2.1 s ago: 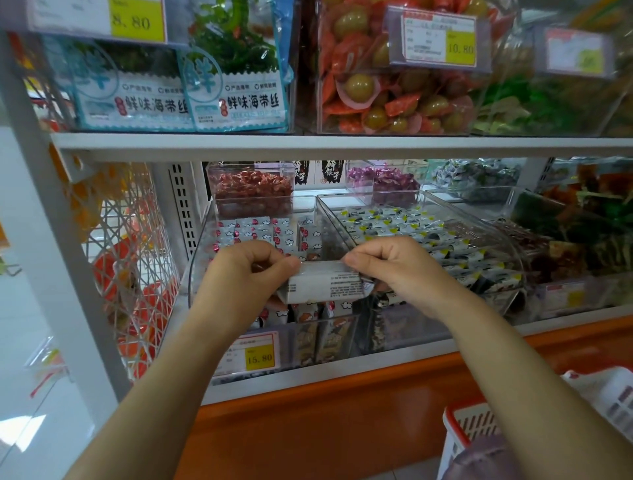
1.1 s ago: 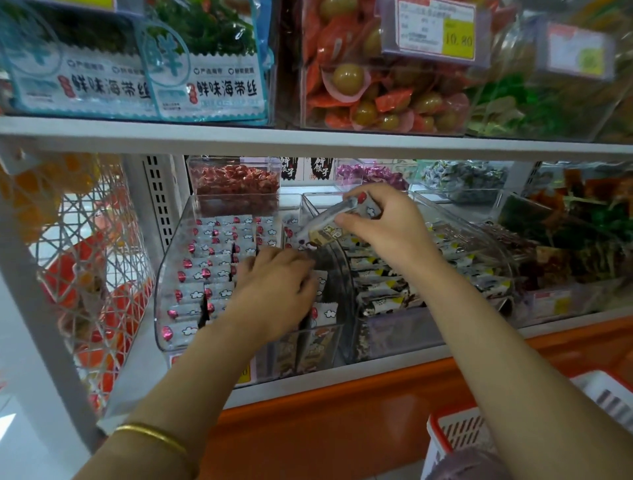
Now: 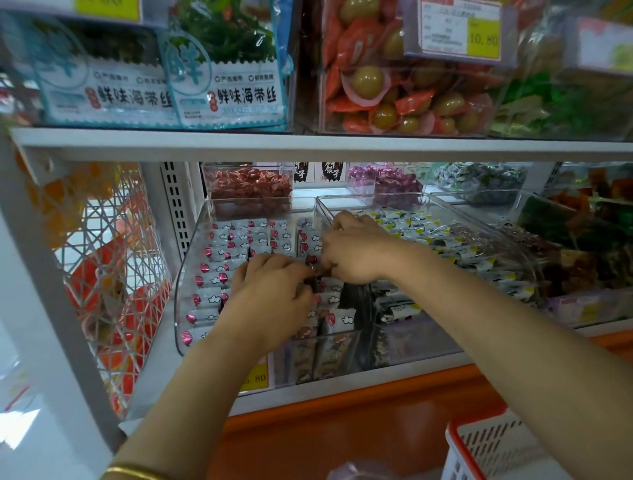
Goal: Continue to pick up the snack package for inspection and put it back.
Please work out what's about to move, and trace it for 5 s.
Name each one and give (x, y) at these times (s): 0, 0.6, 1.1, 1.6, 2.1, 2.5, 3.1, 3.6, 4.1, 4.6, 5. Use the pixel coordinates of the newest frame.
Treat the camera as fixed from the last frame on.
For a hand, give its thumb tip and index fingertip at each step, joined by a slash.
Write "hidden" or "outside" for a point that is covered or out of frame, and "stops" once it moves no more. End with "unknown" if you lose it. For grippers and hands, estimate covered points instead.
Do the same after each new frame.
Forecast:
small white and yellow snack packet: hidden hidden (333, 229) (311, 251) (317, 241) (320, 242) (314, 256) (329, 273) (324, 287) (322, 289) (333, 295)
left hand: (305, 277)/(317, 260) (287, 274)/(302, 260) (284, 254)/(282, 232) (266, 247)/(267, 257) (270, 254)/(269, 247) (275, 263)/(261, 260) (287, 254)/(290, 238) (300, 262)/(304, 244) (287, 259)/(297, 270) (283, 261)/(291, 274) (295, 265)/(303, 278)
right hand: (335, 265)/(332, 268) (320, 237)/(320, 246) (371, 204)/(378, 212) (360, 257)/(349, 247) (360, 257)/(357, 237) (362, 251)/(363, 240) (344, 254)/(342, 230) (346, 244)/(340, 264) (338, 252)/(338, 271) (343, 266)/(345, 284) (352, 271)/(354, 287)

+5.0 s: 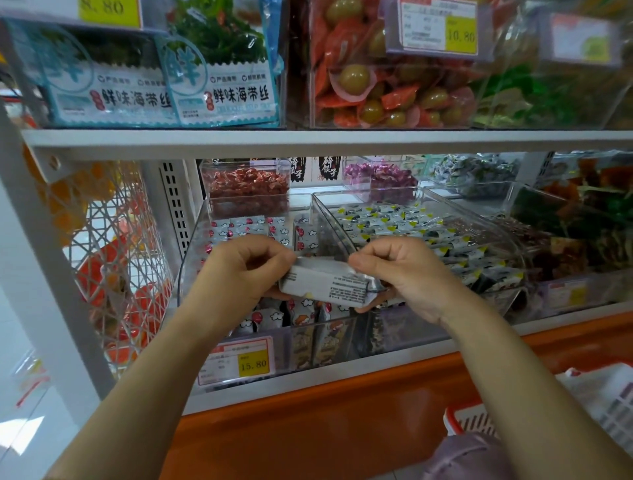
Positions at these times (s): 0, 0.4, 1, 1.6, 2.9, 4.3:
small white and yellow snack packet: (328, 282) (315, 253) (312, 235) hidden hidden hidden
left hand: (291, 255)/(299, 267) (269, 234)/(285, 247) (300, 264)/(301, 254) (285, 260)/(288, 252) (260, 244)/(262, 254) (277, 255)/(283, 232)
right hand: (346, 260)/(348, 274) (339, 259)/(333, 228) (309, 235)/(307, 215) (311, 216)/(299, 221) (352, 240)/(344, 246) (357, 229)/(351, 240)

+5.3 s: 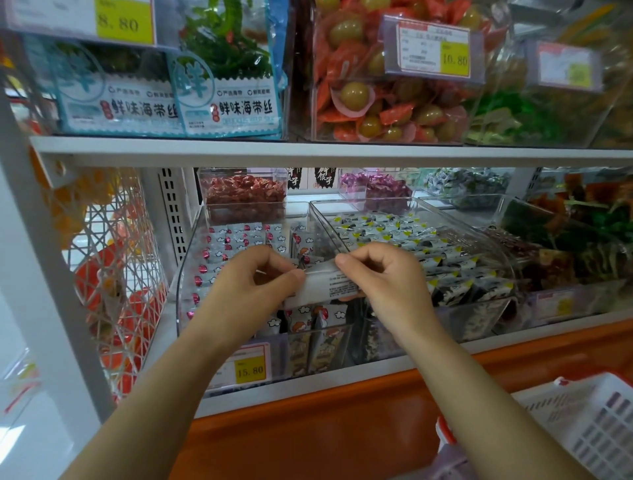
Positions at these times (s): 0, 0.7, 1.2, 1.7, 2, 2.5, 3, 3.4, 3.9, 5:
small white and yellow snack packet: (322, 283) (312, 285) (315, 282) (307, 264) (319, 249) (303, 241) (298, 237) hidden hidden hidden
small white and yellow snack packet: hidden hidden hidden hidden hidden hidden hidden hidden (314, 234) (292, 245)
left hand: (301, 269)/(297, 275) (287, 262)/(290, 281) (293, 277)/(298, 255) (281, 259)/(283, 249) (284, 238)/(286, 238) (298, 267)/(290, 248) (294, 267)/(289, 255) (288, 263)/(284, 256) (271, 248)/(264, 227) (242, 247)/(249, 258)
right hand: (336, 254)/(335, 269) (329, 256)/(327, 270) (339, 265)/(337, 276) (345, 257)/(324, 251) (334, 248)/(330, 227) (305, 233)/(311, 219) (310, 221)/(297, 226) (311, 225)/(309, 229) (335, 208)/(346, 210) (342, 241)/(337, 242)

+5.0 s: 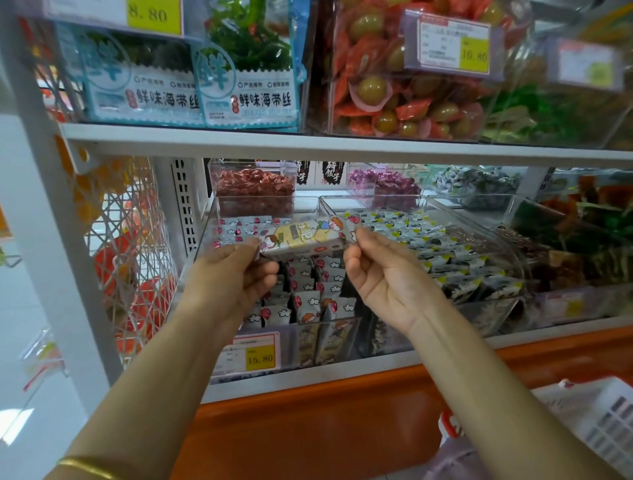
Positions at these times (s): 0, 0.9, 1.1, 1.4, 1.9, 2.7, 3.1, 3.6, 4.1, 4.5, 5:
small white and yellow snack packet: (305, 238) (316, 245) (312, 249) (324, 261) (309, 266) (313, 217) (306, 236) hidden hidden hidden hidden
small white and yellow snack packet: hidden hidden hidden hidden hidden hidden hidden hidden (324, 215) (306, 250) (299, 245)
left hand: (255, 238)/(262, 249) (280, 257)/(278, 244) (286, 243)/(285, 221) (302, 259)/(303, 239) (283, 245)/(279, 266) (302, 258)/(289, 235) (301, 257)/(289, 240) (295, 259)/(283, 239) (270, 243)/(267, 215) (263, 244)/(275, 249) (253, 240)/(254, 255)
right hand: (355, 235)/(349, 235) (352, 239)/(357, 232) (342, 243)/(336, 226) (352, 236)/(351, 254) (335, 246)/(329, 248) (319, 210)/(322, 198) (321, 224)/(306, 234) (315, 213)/(310, 218) (348, 201)/(351, 208) (349, 244)/(344, 249) (344, 259)/(338, 239)

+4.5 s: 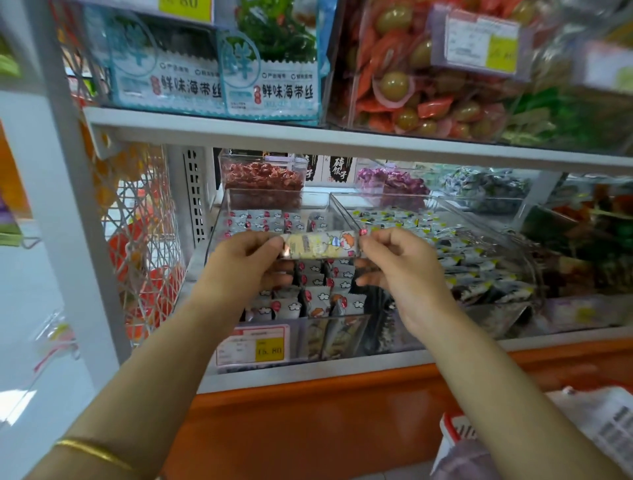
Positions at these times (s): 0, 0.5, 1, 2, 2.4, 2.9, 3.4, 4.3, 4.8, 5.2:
small white and yellow snack packet: (318, 245) (312, 240) (335, 237) (348, 263) (330, 268) (329, 248) (358, 203) (328, 208) (312, 226) hidden
left hand: (276, 237)/(287, 243) (266, 233)/(266, 248) (291, 254)/(292, 246) (319, 256)/(321, 244) (304, 242)/(295, 264) (315, 250)/(318, 256) (323, 225)/(313, 213) (333, 236)/(320, 257) (312, 244)/(304, 233) (297, 249)/(292, 254)
right hand: (362, 241)/(357, 245) (356, 255)/(352, 236) (381, 241)/(375, 222) (369, 237)/(369, 253) (352, 243)/(350, 254) (356, 244)/(354, 236) (364, 204)/(376, 195) (332, 204)/(334, 187) (327, 202)/(317, 207) (326, 212)/(327, 213)

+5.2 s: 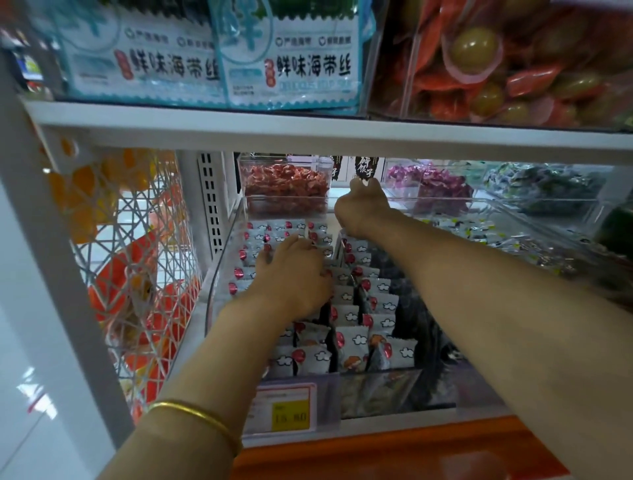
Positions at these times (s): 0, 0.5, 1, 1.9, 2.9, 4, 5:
small white and yellow snack packet: hidden (365, 226) (360, 267) (368, 268) (380, 300) (383, 291) (414, 212)
left hand: (325, 271)/(318, 277) (307, 257)/(303, 223) (311, 261)/(326, 269) (309, 254)/(312, 261) (350, 268)/(341, 280) (344, 277)/(350, 251) (356, 226)/(344, 239)
right hand: (358, 222)/(359, 222) (392, 194)/(397, 197) (421, 255)/(410, 251) (434, 252)/(429, 264) (412, 261)/(413, 285) (416, 262)/(413, 289) (424, 205)/(435, 196)

